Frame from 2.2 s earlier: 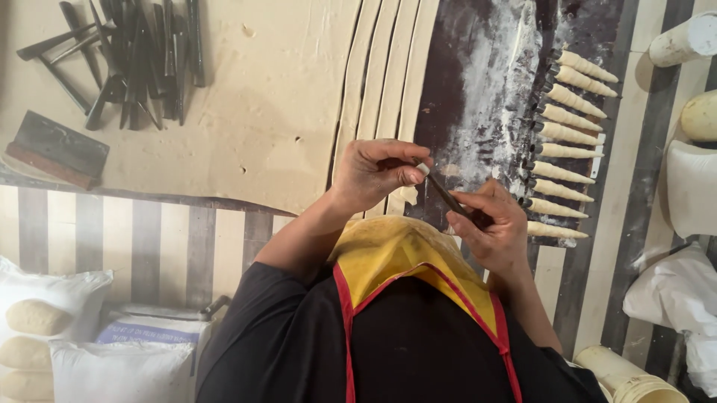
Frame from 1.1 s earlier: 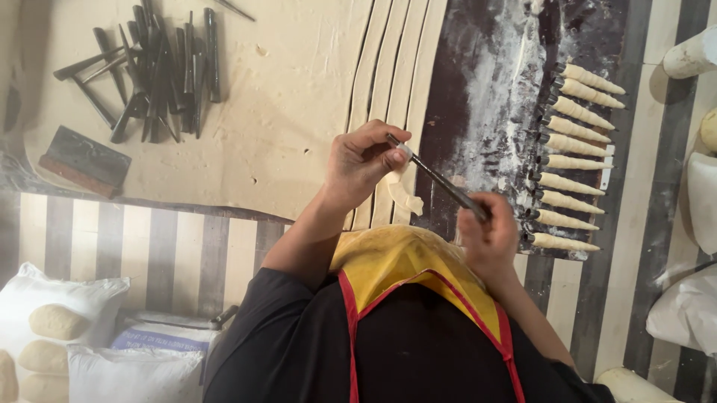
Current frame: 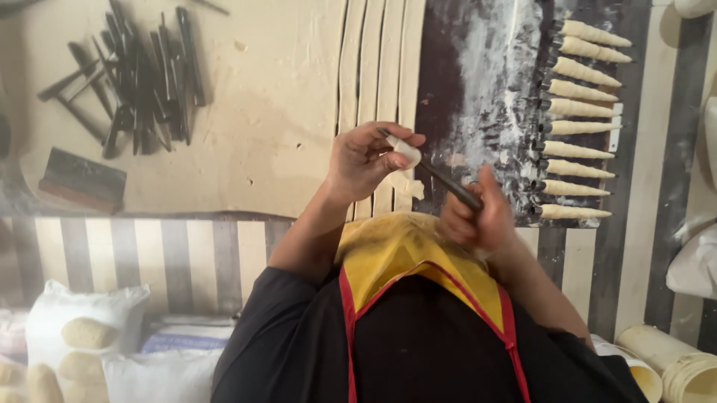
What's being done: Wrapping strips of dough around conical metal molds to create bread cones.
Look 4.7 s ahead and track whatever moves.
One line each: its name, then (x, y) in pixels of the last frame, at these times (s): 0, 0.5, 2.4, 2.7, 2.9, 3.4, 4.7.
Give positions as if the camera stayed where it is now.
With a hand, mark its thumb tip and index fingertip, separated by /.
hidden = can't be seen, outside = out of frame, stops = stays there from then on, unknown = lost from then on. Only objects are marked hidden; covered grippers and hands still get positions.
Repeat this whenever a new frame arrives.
conical metal mold: (431, 169) (433, 175) (408, 160) (409, 153) (409, 170) (408, 159) (453, 179)
dough strip: (406, 151) (410, 159) (406, 157) (408, 152) (409, 170) (410, 160) (455, 173)
left hand: (406, 162)/(407, 138) (411, 169)/(416, 145) (420, 174)/(424, 149) (420, 185)/(426, 156) (425, 196)/(430, 163) (430, 203)/(430, 152) (435, 206)/(441, 165)
right hand: (486, 175)/(460, 217) (496, 183)/(459, 215) (457, 178)/(452, 200) (458, 172)/(435, 194) (449, 187)/(442, 197) (462, 180)/(432, 188) (435, 214)/(449, 158)

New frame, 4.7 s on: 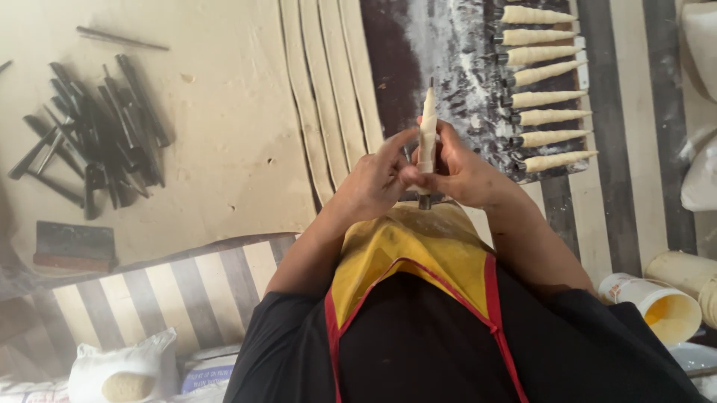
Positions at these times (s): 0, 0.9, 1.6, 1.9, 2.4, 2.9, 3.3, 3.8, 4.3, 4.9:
conical metal mold: (428, 143) (544, 64) outside outside outside stops
conical metal mold: (143, 101) (143, 101) hidden hidden hidden hidden hidden (352, 126) (439, 100) (413, 135)
dough strip: (428, 137) (543, 66) outside outside outside stops
short dough strip: hidden hidden hidden (399, 147) (399, 147) (399, 147) (399, 147) (399, 147) (399, 116) (387, 134)
left hand: (417, 176)/(413, 131) (461, 154)/(455, 148) (477, 103)/(461, 89) (473, 33)/(471, 27) (434, 34)/(428, 27) (197, 139)/(187, 135) (175, 99)/(171, 104) (362, 126)/(366, 127) (398, 114)/(398, 107) (387, 134)/(365, 91)
right hand: (417, 185)/(422, 119) (477, 148)/(486, 119) (475, 99)/(486, 65) (471, 103)/(474, 87) (444, 170)/(439, 162) (440, 146)/(448, 124) (415, 152)/(417, 131) (395, 150)/(398, 125) (455, 131)/(448, 122) (420, 162)/(412, 135)

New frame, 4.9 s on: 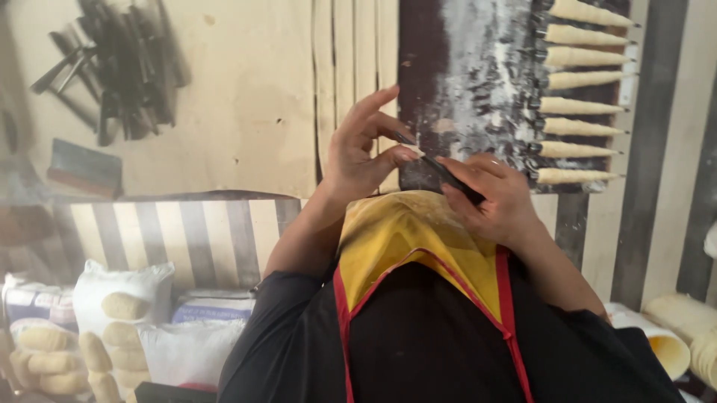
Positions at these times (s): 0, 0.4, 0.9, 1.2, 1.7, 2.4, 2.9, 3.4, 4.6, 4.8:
conical metal mold: (444, 174) (387, 196) (412, 233) (442, 251) (465, 232) (507, 253) (493, 226) (407, 234) (366, 188) (376, 171)
short dough strip: (412, 152) (415, 157) (416, 135) (387, 117) (394, 131) (396, 143) (396, 140) (406, 139) (410, 134) (416, 127)
left hand: (413, 153)/(398, 102) (411, 156)/(406, 115) (415, 134)/(418, 104) (384, 110)/(389, 92) (394, 137)/(400, 114) (402, 156)/(409, 127) (404, 156)/(409, 125) (415, 159)/(420, 127) (425, 163)/(429, 121) (430, 163)/(434, 127)
right hand: (443, 190)/(440, 159) (460, 182)/(453, 164) (467, 180)/(473, 168) (484, 182)/(487, 169) (504, 151)/(468, 194) (471, 193)/(470, 187) (476, 175)/(468, 192) (477, 169)/(471, 190) (471, 159)/(472, 178) (459, 174)/(460, 163)

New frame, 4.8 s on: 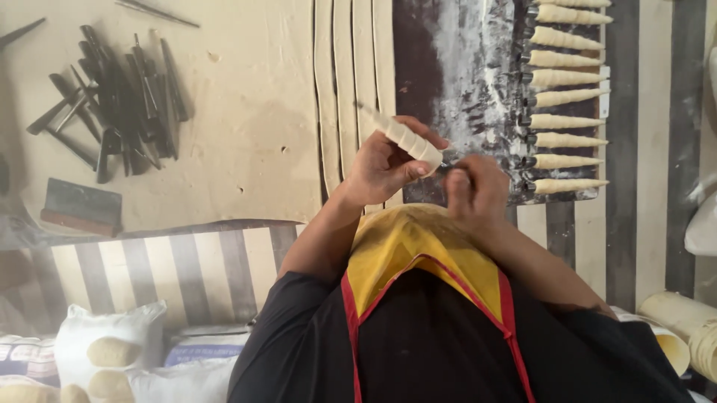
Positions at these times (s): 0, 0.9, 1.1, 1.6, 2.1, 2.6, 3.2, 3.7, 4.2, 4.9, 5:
conical metal mold: (408, 140) (405, 133) (404, 132) (412, 124) (448, 101) (437, 111) (440, 54) (380, 93) (381, 92) (379, 96) (376, 101)
short dough strip: (406, 139) (405, 133) (406, 134) (412, 124) (451, 94) (437, 111) (440, 51) (377, 90) (378, 90) (376, 94) (373, 99)
long dough strip: (384, 62) (384, 62) (384, 62) (384, 62) (384, 62) (384, 62) outside (354, 71) (353, 51) stops
left hand: (422, 170)/(423, 137) (427, 169)/(421, 116) (427, 168)/(418, 114) (420, 160)/(408, 98) (399, 99)/(400, 76) outside (214, 22)/(220, 27) (396, 130)/(402, 124) (407, 124)/(408, 109) (417, 136)/(413, 124) (414, 134)/(412, 123)
right hand: (453, 175)/(450, 168) (446, 165)/(451, 164) (448, 164)/(444, 166) (460, 142)/(422, 167) (424, 124)/(433, 111) (418, 120)/(433, 114) (432, 69)/(440, 60) (413, 98)/(388, 89) (414, 92)/(392, 90) (407, 84)/(391, 90) (409, 85)/(388, 100)

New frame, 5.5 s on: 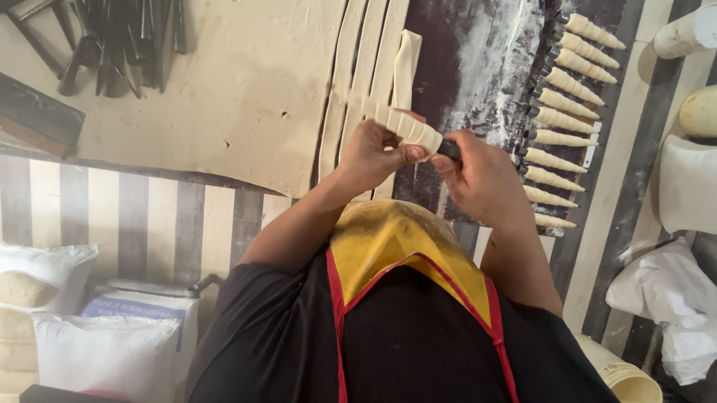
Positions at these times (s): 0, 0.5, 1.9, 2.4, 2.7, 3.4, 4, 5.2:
conical metal mold: (401, 125) (423, 108) (412, 122) (409, 137) (414, 135) (410, 136) (442, 146) (486, 153)
short dough strip: (394, 121) (419, 102) (409, 118) (406, 134) (412, 131) (408, 133) (443, 142) (486, 153)
long dough strip: (404, 74) (402, 92) (407, 72) (409, 81) (412, 76) (408, 81) (403, 98) (380, 126)
left hand: (425, 152)/(424, 128) (419, 147)/(413, 140) (435, 162)/(429, 116) (434, 181)/(442, 145) (432, 181)/(443, 139) (430, 172)/(432, 132) (433, 189)/(445, 139) (460, 179)/(460, 177)
right hand: (433, 159)/(444, 147) (453, 158)/(461, 151) (453, 173)/(443, 171) (458, 167)/(444, 200) (461, 170)/(445, 200) (459, 176)/(451, 170) (465, 180)/(465, 134) (494, 168)/(482, 147)

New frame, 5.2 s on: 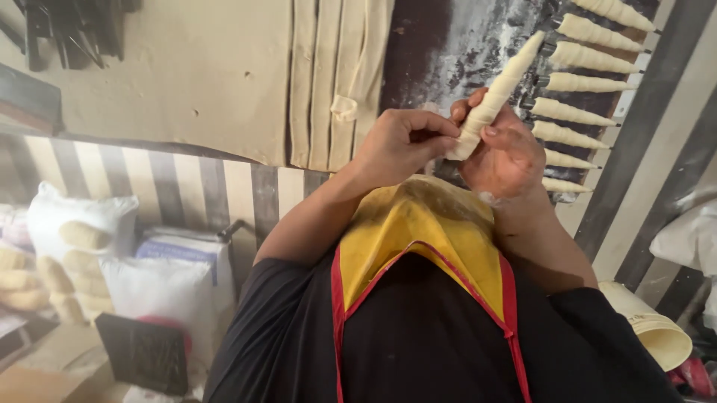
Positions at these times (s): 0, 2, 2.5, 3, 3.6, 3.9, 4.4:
conical metal mold: (496, 96) hidden outside stops
short dough strip: (496, 96) hidden outside stops
long dough strip: (364, 67) (364, 67) (364, 67) (368, 90) (330, 145) (337, 117) (289, 148)
left hand: (451, 142)/(454, 136) (459, 7)/(456, 1) (337, 206)/(334, 201) (355, 160)/(349, 144) (326, 206)/(315, 196) (274, 267)/(242, 276) (203, 305)/(180, 306)
right hand: (490, 133)/(478, 99) (510, 79)/(514, 65) unknown

